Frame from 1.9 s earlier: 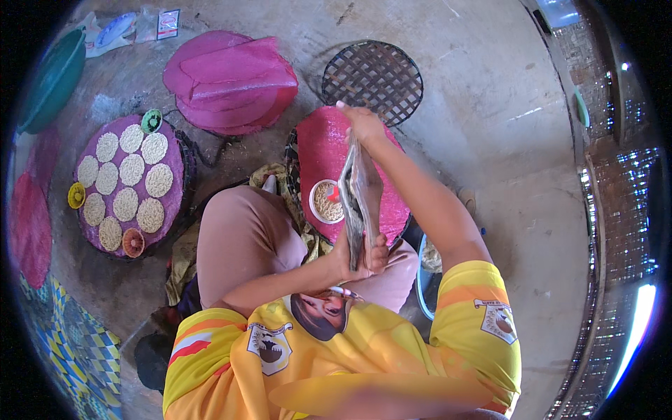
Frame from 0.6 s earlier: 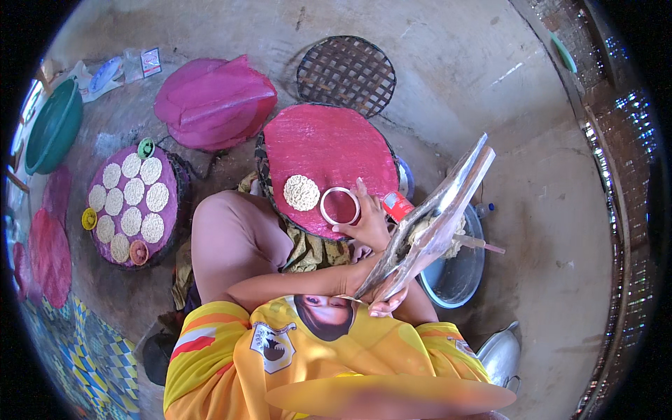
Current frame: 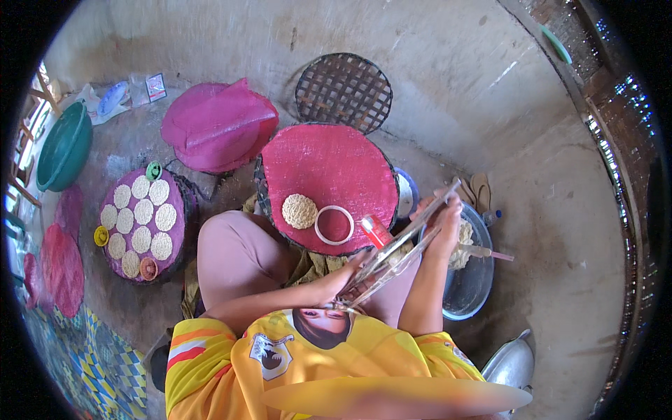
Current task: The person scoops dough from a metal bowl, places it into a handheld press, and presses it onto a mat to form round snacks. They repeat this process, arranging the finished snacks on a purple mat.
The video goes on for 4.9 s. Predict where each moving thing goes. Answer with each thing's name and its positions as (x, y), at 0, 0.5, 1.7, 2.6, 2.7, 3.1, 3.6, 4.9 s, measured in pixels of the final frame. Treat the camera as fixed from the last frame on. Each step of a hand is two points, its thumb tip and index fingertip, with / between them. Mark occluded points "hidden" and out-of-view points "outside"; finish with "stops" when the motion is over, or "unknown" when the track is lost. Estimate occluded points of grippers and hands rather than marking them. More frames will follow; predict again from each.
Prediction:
metal press body with red barrel: (396, 243) (413, 238) (330, 167) (335, 159) (340, 155) (353, 147) (412, 210) (137, 168)
wooden press plunger: (404, 258) (421, 255) (355, 154) (404, 200) (392, 203) (363, 217) (387, 276) (194, 220)
wooden dough spatula: (477, 251) (477, 251) (477, 251) (477, 251) (477, 251) (477, 251) (477, 251) (494, 254)
left hand: (357, 254)/(371, 278) (278, 218)/(262, 209) (340, 165)/(334, 149) (359, 184)/(359, 163) (365, 175)/(369, 152) (380, 165)/(383, 152) (428, 209)/(436, 192) (164, 185)/(161, 148)
right hand: (459, 210)/(439, 194) (467, 221)/(460, 204) (378, 209)/(405, 172) (424, 213)/(390, 226) (414, 215)/(380, 229) (387, 217)/(363, 220) (444, 268)/(440, 204) (488, 251)/(489, 251)

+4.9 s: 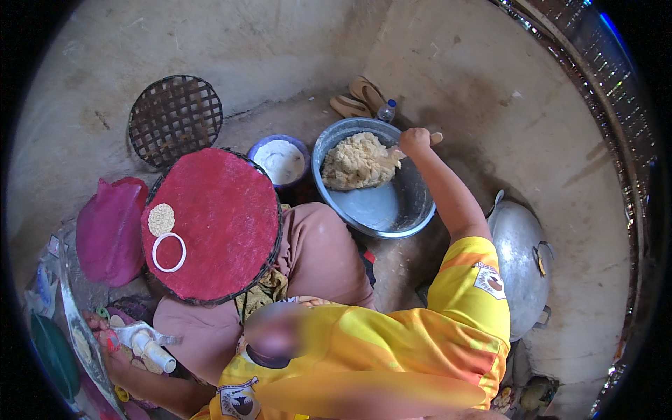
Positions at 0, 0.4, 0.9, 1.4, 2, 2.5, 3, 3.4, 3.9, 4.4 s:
metal press body with red barrel: (82, 341) (81, 344) (77, 340) (85, 347) (125, 277) (138, 259) (160, 234) (162, 218) (154, 207) (142, 197)
wooden press plunger: (139, 338) (144, 342) (147, 348) (150, 342) (162, 339) (169, 332) (168, 308) (167, 294) (165, 283) (163, 277)
wooden dough spatula: (413, 145) (414, 175) (398, 186) (384, 184) (322, 169) (199, 225) (185, 242) (195, 217) (194, 206) (199, 186)
lump of dough: hidden hidden hidden hidden (274, 160) (142, 226) (141, 233) (152, 220) (145, 214) (144, 184)
left hand: (103, 335)/(80, 313) (103, 339)/(84, 322) (102, 335)/(92, 321) (98, 327)/(96, 316) (118, 261)/(134, 268) (121, 243)/(132, 222) (147, 233)/(137, 216) (167, 221)/(155, 205) (159, 209)/(147, 194) (146, 199)/(133, 184)
right hand: (405, 145)/(408, 144) (409, 169)/(410, 167) (393, 179)/(394, 181) (379, 181)/(380, 181) (348, 177)/(343, 172) (237, 207)/(232, 203) (230, 218)/(219, 209) (236, 200)/(220, 187) (244, 187)/(230, 174) (224, 182)/(223, 171)

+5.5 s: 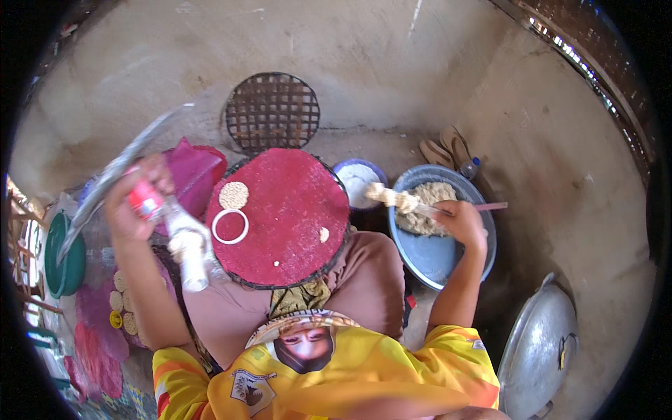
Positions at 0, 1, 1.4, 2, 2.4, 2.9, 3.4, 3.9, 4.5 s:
metal press body with red barrel: (121, 176) (138, 286) (163, 291) (225, 269) (214, 258) (238, 230) (258, 220) (277, 202) (255, 212)
wooden press plunger: (189, 241) (180, 302) (195, 320) (185, 304) (213, 329) (332, 232) (289, 255) (330, 218) (274, 182)
wooden dough spatula: (420, 208) (452, 217) stops
lump of dough: hidden (135, 287) (160, 292) (224, 267) (216, 253) (241, 232) hidden hidden hidden
left hand: (137, 175)/(153, 161) (171, 291)/(150, 271) (191, 282)/(162, 250) (226, 260)/(218, 243) (206, 258)/(219, 225) (242, 235)/(232, 217) (249, 246)/(246, 236) (272, 227)/(261, 199) (252, 229)/(291, 218)
right hand: (434, 217)/(433, 210) (326, 242)/(327, 237) (286, 265)/(281, 261) (227, 278)/(221, 264) (317, 211)/(286, 207) (342, 195)/(315, 206) (287, 252)/(295, 208) (297, 121)/(292, 60) (244, 145)/(246, 143)

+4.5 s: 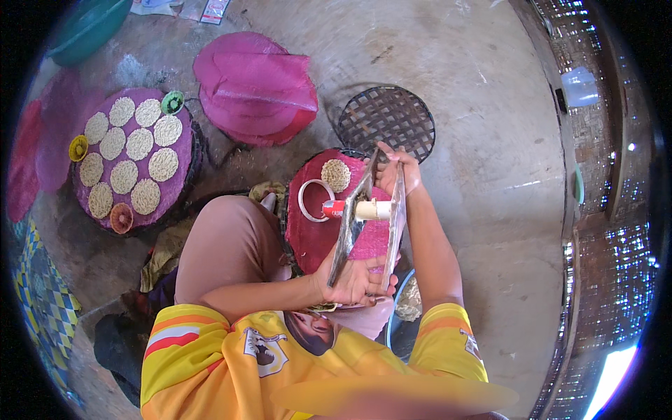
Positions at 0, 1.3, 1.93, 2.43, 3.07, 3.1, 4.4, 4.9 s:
metal press body with red barrel: (350, 211) (348, 206) (344, 200) (396, 217) (417, 264) (415, 265) (340, 229) (346, 240)
wooden press plunger: (393, 212) (377, 202) (371, 190) (430, 235) (444, 288) (442, 289) (361, 228) (363, 237)
white ring mold: (316, 201) (316, 201) (316, 201) (317, 200) (327, 246) (324, 245) (320, 240) (320, 240)
left hand: (350, 231)/(396, 259) (347, 227)/(389, 250) (346, 215)/(379, 236) (383, 245)/(426, 281) (400, 284)/(424, 333) (401, 286)/(424, 336) (354, 252)/(361, 275) (357, 272)/(359, 288)
right hand: (390, 154)/(377, 143) (363, 132)/(365, 141) (370, 116)/(370, 127) (322, 212)/(351, 189) (316, 257)/(361, 224) (312, 259)/(357, 226) (341, 152)/(347, 165) (349, 169)/(357, 175)

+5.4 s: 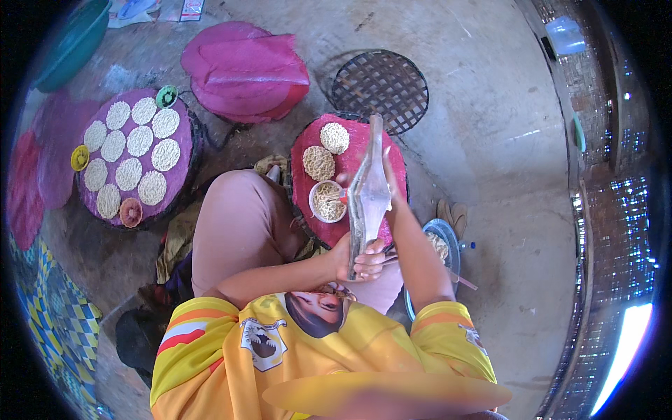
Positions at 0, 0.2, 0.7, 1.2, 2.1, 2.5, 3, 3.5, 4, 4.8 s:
metal press body with red barrel: (355, 197) (333, 186) (223, 119) (224, 120) (227, 121) (228, 121) (227, 122) (228, 120) (319, 167) (416, 273)
wooden press plunger: (373, 191) (347, 174) (234, 106) (235, 107) (238, 108) (239, 108) (238, 109) (240, 107) (338, 167) (419, 283)
white ring mold: (328, 201) (328, 201) (328, 201) (328, 201) (328, 201) (328, 201) (333, 200) (371, 217) (399, 226) (399, 226)
round tray with red mat: (348, 183) (348, 183) (348, 183) (348, 183) (348, 183) (348, 183) (348, 183) (348, 183) (348, 183) (334, 173)
left hand: (373, 236)/(365, 253) (351, 222)/(341, 238) (248, 144)/(248, 162) (250, 148)/(247, 163) (252, 148)/(248, 162) (252, 148)/(249, 163) (250, 149)/(248, 163) (252, 148)/(248, 162) (315, 197)/(314, 229) (282, 193)/(263, 176)
right hand: (388, 148)/(353, 156) (363, 175)/(348, 178) (321, 222)/(335, 194) (324, 218)/(341, 191) (329, 226)/(346, 199) (323, 236)/(343, 206) (315, 227)/(352, 182) (345, 239)/(387, 207) (378, 229)/(396, 207) (449, 268)/(446, 259)

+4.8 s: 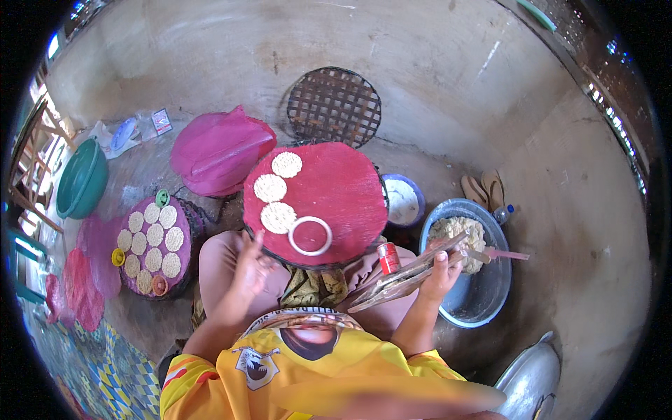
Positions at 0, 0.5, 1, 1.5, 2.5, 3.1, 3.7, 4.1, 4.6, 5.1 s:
metal press body with red barrel: (400, 272) (365, 269) (203, 221) (189, 226) (182, 231) (183, 233) (202, 226) (209, 224) (257, 177) (313, 216)
wooden press plunger: (407, 283) (379, 274) (186, 222) (173, 224) (168, 229) (171, 229) (189, 225) (195, 226) (277, 177) (327, 195)
white ring mold: (310, 235) (310, 235) (280, 221) (424, 164) (397, 205) (399, 187) (281, 225) (278, 222) (276, 231) (276, 231)
left hand: (255, 239)/(246, 231) (302, 240)/(293, 206) (216, 218)/(209, 207) (194, 223)/(190, 216) (187, 225)/(186, 217) (186, 223)/(188, 216) (188, 222)/(195, 215) (197, 218)/(203, 209) (272, 183)/(259, 172) (317, 220)/(321, 194)
right hand: (439, 253)/(437, 244) (389, 231)/(389, 223) (274, 242)/(289, 196) (411, 166)/(441, 163) (376, 209)/(400, 189) (389, 189)/(416, 180) (281, 245)/(289, 193) (282, 230)/(296, 193) (295, 247)/(309, 210) (338, 233)/(351, 223)

